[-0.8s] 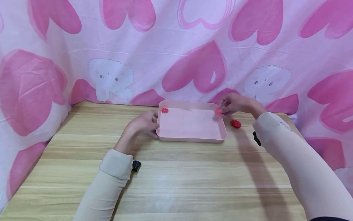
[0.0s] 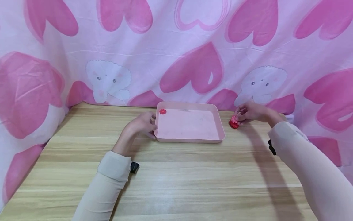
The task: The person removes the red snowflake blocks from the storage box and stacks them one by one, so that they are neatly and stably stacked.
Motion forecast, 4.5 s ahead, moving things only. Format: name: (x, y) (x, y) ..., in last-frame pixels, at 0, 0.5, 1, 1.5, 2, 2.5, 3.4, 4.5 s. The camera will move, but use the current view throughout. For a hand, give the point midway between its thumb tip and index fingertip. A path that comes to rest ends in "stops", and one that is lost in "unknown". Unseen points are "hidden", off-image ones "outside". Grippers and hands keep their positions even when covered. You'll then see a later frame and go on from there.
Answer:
red snowflake block: (163, 112) (163, 112) (163, 112) (163, 112) (163, 112) (163, 112) (165, 112) (178, 116)
right hand: (237, 118) (237, 122) (236, 116) (220, 109) (203, 106) (188, 107) (171, 113) (179, 118)

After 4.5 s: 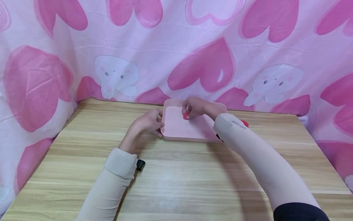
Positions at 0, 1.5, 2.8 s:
red snowflake block: (185, 115) (225, 109) (243, 122)
right hand: (186, 117) (225, 107) (248, 120)

